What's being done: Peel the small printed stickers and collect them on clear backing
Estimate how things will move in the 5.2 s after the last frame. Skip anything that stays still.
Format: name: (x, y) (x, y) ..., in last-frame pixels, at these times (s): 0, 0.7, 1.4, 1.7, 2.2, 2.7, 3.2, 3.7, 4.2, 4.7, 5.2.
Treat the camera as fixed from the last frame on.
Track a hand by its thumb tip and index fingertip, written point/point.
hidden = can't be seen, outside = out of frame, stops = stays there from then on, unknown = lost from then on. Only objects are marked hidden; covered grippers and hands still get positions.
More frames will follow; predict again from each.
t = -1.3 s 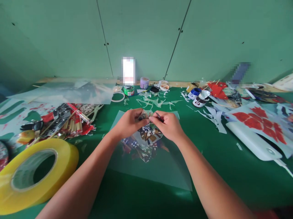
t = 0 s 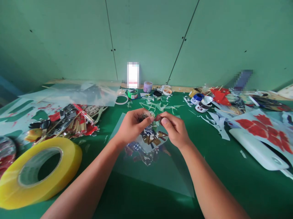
translucent sheet with colorful printed stickers: (152, 134) (153, 145) (154, 145) (156, 144) (156, 144) (156, 142) (157, 140) (157, 137) (159, 142) (160, 143) (160, 145)
small dark-handled cutting tool: (159, 119) (163, 123) (164, 123) (160, 120) (159, 119) (158, 119) (157, 118) (162, 124) (172, 116) (167, 116) (163, 118)
left hand: (156, 117)/(151, 121) (157, 118)/(150, 125) (158, 119)/(151, 125) (159, 117)/(152, 124) (158, 115)/(152, 124) (155, 113)/(150, 123) (154, 112)/(149, 121) (154, 120)/(148, 124) (163, 125)/(152, 130) (163, 124)/(154, 128) (161, 117)/(152, 128)
right hand: (162, 118)/(156, 121) (157, 122)/(152, 123) (157, 122)/(154, 126) (156, 120)/(155, 125) (156, 123)/(158, 128) (154, 124)/(153, 123) (152, 123)/(151, 123) (155, 123)/(152, 126) (160, 119)/(162, 125) (163, 119)/(161, 123) (163, 118)/(162, 127)

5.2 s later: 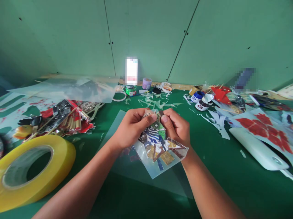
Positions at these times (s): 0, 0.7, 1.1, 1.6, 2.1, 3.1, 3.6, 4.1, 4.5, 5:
translucent sheet with colorful printed stickers: (158, 145) (159, 149) (158, 152) (158, 156) (157, 155) (155, 160) (155, 155) (156, 158) (155, 159) (156, 153)
small dark-handled cutting tool: (162, 116) (162, 115) (160, 117) (160, 119) (159, 120) (160, 123) (158, 122) (158, 123) (159, 124) (158, 122)
left hand: (160, 115)/(150, 127) (161, 116)/(149, 128) (157, 117)/(147, 128) (158, 118)/(148, 128) (161, 119)/(149, 130) (161, 120)/(152, 129) stops
right hand: (162, 116)/(160, 125) (161, 117)/(162, 129) (160, 119)/(163, 132) (159, 121)/(165, 134) (159, 121)/(165, 135) (159, 123)/(165, 136) (158, 122)/(164, 136) (157, 124)/(161, 137) (158, 126)/(160, 138) (156, 122)/(161, 134)

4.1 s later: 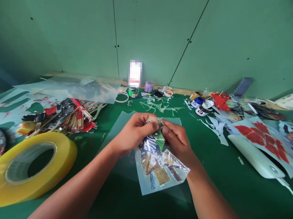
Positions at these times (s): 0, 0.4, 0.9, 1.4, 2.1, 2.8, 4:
translucent sheet with colorful printed stickers: (158, 160) (157, 161) (158, 155) (157, 159) (160, 144) stops
small dark-handled cutting tool: (161, 126) (162, 127) (161, 124) (161, 127) (163, 123) (165, 126) (164, 117)
left hand: (164, 124)/(153, 133) (165, 124)/(155, 133) (166, 124)/(152, 131) (165, 125)/(154, 132) (158, 112)/(148, 124) (160, 113)/(147, 125) (158, 118)/(149, 128)
right hand: (161, 126)/(163, 140) (161, 129)/(162, 140) (159, 125)/(163, 137) (159, 130)/(162, 142) (163, 124)/(158, 130) (161, 125)/(151, 129) (155, 124)/(162, 128)

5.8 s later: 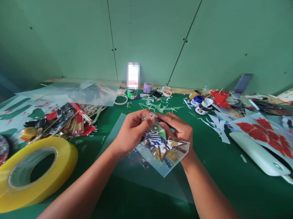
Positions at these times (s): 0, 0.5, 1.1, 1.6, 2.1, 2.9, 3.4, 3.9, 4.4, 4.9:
translucent sheet with colorful printed stickers: (162, 145) (157, 154) (160, 151) (159, 154) (157, 156) (162, 150) (167, 152) (163, 155) (158, 156) (157, 155)
left hand: (161, 117)/(150, 127) (161, 120)/(153, 130) (165, 120)/(154, 128) (163, 120)/(152, 128) (163, 119)/(153, 129) (158, 115)/(153, 126) (155, 114)/(151, 127) (157, 115)/(153, 127) (160, 118)/(153, 129) (164, 120)/(155, 129)

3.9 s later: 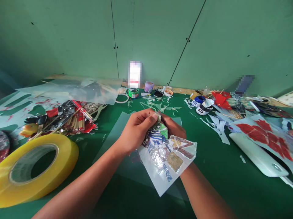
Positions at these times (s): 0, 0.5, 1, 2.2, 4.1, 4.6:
translucent sheet with colorful printed stickers: (165, 153) (160, 155) (159, 154) (151, 122) (135, 111) (136, 106)
small dark-handled cutting tool: hidden (164, 122) (164, 123) (174, 122) (175, 118) (167, 123)
left hand: (159, 114)/(155, 126) (162, 117)/(155, 127) (166, 119)/(157, 128) (150, 108)/(145, 111) (158, 118)/(155, 130) (157, 110)/(158, 124)
right hand: (158, 121)/(149, 116) (160, 123)/(150, 118) (161, 121)/(153, 121) (165, 114)/(169, 120) (168, 117)/(167, 128) (160, 123)/(157, 124)

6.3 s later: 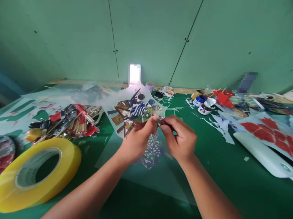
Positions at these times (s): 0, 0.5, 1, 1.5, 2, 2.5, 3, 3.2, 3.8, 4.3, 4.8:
translucent sheet with colorful printed stickers: (133, 111) (132, 111) (134, 111) (134, 108) (135, 112) (136, 113) (135, 112) (134, 111) (135, 111) (166, 100) (155, 143)
small dark-handled cutting tool: (165, 123) (166, 124) (167, 122) (164, 122) (163, 122) (163, 123) (165, 125) (163, 123) (166, 123) (191, 117) (175, 121)
left hand: (156, 116)/(152, 133) (159, 116)/(152, 134) (159, 116)/(152, 135) (157, 114)/(152, 131) (162, 112)/(156, 127) (159, 114)/(152, 131) (155, 114)/(154, 133) (154, 113)/(152, 131) (156, 113)/(152, 133) (146, 108)/(138, 101) (169, 129)/(160, 132)
right hand: (161, 124)/(156, 123) (161, 124)/(157, 124) (162, 123)/(157, 124) (163, 123)/(156, 125) (162, 122)/(155, 120) (161, 123)/(155, 119) (161, 123)/(153, 121) (160, 124)/(151, 122) (163, 123)/(156, 121) (185, 108)/(183, 118) (167, 122)/(170, 129)

